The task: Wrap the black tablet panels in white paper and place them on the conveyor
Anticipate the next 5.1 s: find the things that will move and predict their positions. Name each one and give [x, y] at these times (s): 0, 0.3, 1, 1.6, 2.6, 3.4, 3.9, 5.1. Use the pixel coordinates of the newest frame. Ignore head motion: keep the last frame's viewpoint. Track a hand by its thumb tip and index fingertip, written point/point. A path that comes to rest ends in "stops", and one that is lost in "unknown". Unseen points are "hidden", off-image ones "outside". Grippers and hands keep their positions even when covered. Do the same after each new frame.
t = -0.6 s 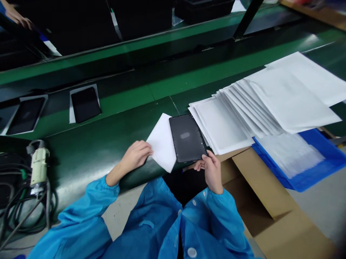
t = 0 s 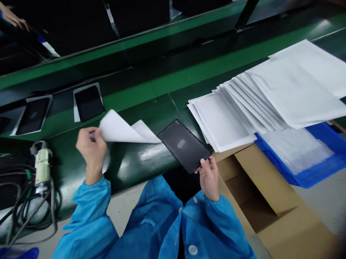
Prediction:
black tablet panel: [183, 145] [183, 145] [184, 146] [181, 146] [186, 144] [179, 156] hidden hidden
white paper sleeve: [127, 130] [105, 114] [131, 124] [128, 128] [133, 132] [148, 134] [166, 151] [225, 126]
left hand: [97, 132]/[99, 131] [90, 138]/[92, 137] [141, 142]/[139, 146] [151, 138]/[142, 140] [154, 135]/[153, 139] [170, 145]/[166, 150] [192, 174]/[185, 177] [116, 101]/[108, 100]
right hand: [201, 158]/[203, 157] [195, 160]/[198, 157] [198, 160]/[198, 155] [200, 162]/[199, 151] [198, 163]/[200, 150] [186, 168]/[187, 160] [186, 166]/[190, 164] [238, 143]/[233, 142]

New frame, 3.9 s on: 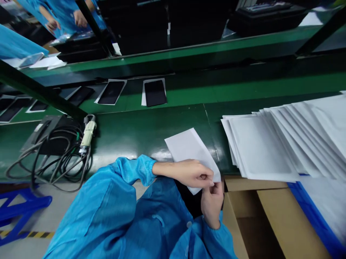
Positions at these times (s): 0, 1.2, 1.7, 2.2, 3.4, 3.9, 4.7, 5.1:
white paper sleeve: [191, 156] [264, 153] [262, 141] stops
black tablet panel: [155, 93] [155, 93] [170, 87] hidden [186, 136] [198, 149] [200, 148] [201, 157]
white paper sleeve: [154, 93] [154, 93] [168, 87] hidden [181, 133] [175, 128] [176, 129] [172, 128]
left hand: [211, 188]/[203, 188] [153, 99]/[148, 96] [155, 95]/[153, 91] unknown
right hand: [204, 179]/[207, 179] [275, 176]/[267, 174] [235, 181]/[232, 183] [234, 170]/[232, 165] [212, 137]/[218, 128] [215, 165]/[222, 165] [207, 173]/[213, 177] [210, 177]/[216, 177]

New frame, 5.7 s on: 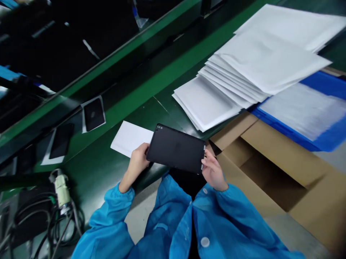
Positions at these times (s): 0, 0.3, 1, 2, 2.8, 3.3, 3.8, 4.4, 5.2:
black tablet panel: [176, 149] [179, 147] [180, 147] [169, 156] hidden hidden hidden hidden hidden
white paper sleeve: [131, 140] [124, 143] [119, 148] [132, 137] [171, 146] [178, 148] [175, 150] [201, 113] [207, 105]
black tablet panel: [94, 114] [94, 114] [94, 114] [94, 114] [94, 114] [94, 114] [102, 110] hidden [172, 138]
white paper sleeve: [93, 114] [93, 114] [93, 114] [93, 114] [93, 114] [93, 114] [101, 110] hidden [162, 139]
left hand: [149, 154]/[151, 151] [145, 146]/[144, 145] [138, 145]/[140, 147] [149, 146]/[148, 151] [132, 128]/[134, 128] [106, 115]/[103, 118] unknown
right hand: [200, 158]/[198, 151] [201, 158]/[199, 149] [198, 158]/[200, 152] [180, 168]/[182, 160] [190, 155]/[195, 154] [200, 151]/[197, 155] [198, 156]/[194, 150] [216, 127]/[217, 123] [180, 153]/[181, 157]

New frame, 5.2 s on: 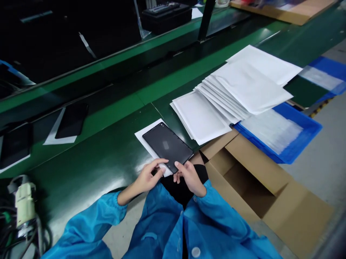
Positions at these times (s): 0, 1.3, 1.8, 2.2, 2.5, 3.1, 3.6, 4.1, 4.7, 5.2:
black tablet panel: [168, 145] [180, 149] [190, 152] [187, 161] [185, 170] hidden hidden hidden hidden hidden
white paper sleeve: [158, 145] [143, 142] [129, 154] [131, 155] [141, 150] [161, 168] [163, 169] [197, 129] [206, 113] [206, 113]
black tablet panel: [72, 120] [72, 120] [72, 120] [72, 120] [72, 120] [72, 120] [92, 112] [95, 109] [156, 133] [169, 140]
white paper sleeve: [61, 129] [61, 129] [61, 129] [61, 129] [61, 129] [61, 129] [84, 119] [89, 115] [149, 141] [164, 153]
left hand: [164, 168]/[167, 164] [146, 163]/[153, 159] [151, 153]/[149, 159] [156, 148]/[153, 155] [166, 155]/[163, 161] [163, 162]/[161, 166] [88, 131]/[86, 122] [93, 120]/[91, 123] [160, 154]/[165, 154] [169, 173]/[174, 172]
right hand: [175, 160]/[175, 165] [194, 166]/[191, 165] [201, 181]/[196, 181] [198, 185]/[195, 184] [193, 188]/[192, 186] [181, 173]/[185, 166] [184, 175]/[177, 170] [205, 148]/[209, 140] [181, 162]/[183, 162] [190, 151]/[196, 159]

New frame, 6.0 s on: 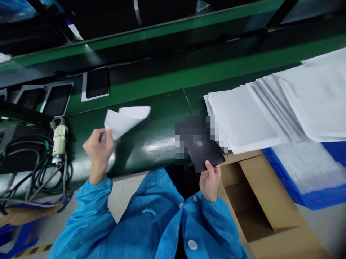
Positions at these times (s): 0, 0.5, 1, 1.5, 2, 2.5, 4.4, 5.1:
black tablet panel: [201, 145] [201, 149] [202, 157] [199, 161] [193, 169] hidden hidden hidden
white paper sleeve: [124, 120] [143, 127] [146, 129] [150, 130] [176, 143] [179, 150] [231, 130] [249, 123]
black tablet panel: [97, 82] [97, 82] [97, 82] [97, 82] [97, 82] [97, 82] hidden [122, 74]
white paper sleeve: [95, 84] [95, 84] [95, 84] [95, 84] [95, 84] [95, 84] hidden [120, 74]
left hand: [111, 133]/[111, 135] [155, 144]/[156, 147] [164, 143]/[156, 146] [166, 139]/[162, 144] [187, 161]/[179, 164] [159, 123]/[159, 125] unknown
right hand: [206, 159]/[208, 151] [209, 163]/[212, 153] [208, 171]/[210, 163] [201, 175]/[204, 167] [190, 170]/[185, 163] [193, 163]/[196, 154] [232, 154]/[227, 151] [252, 143]/[256, 147]

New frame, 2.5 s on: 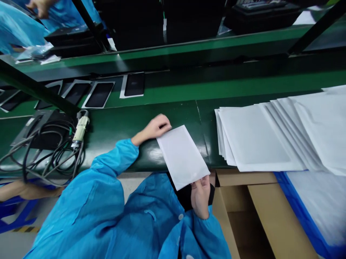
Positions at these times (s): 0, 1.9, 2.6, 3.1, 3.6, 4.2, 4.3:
white paper sleeve: [183, 156] [239, 147] [258, 142] [257, 140] [253, 138] stops
black tablet panel: [135, 84] hidden [145, 80] [145, 80] [145, 80] [147, 79] [144, 76]
white paper sleeve: [132, 86] hidden [143, 80] stops
right hand: [195, 173]/[199, 165] [236, 171]/[232, 168] [260, 164]/[265, 169] unknown

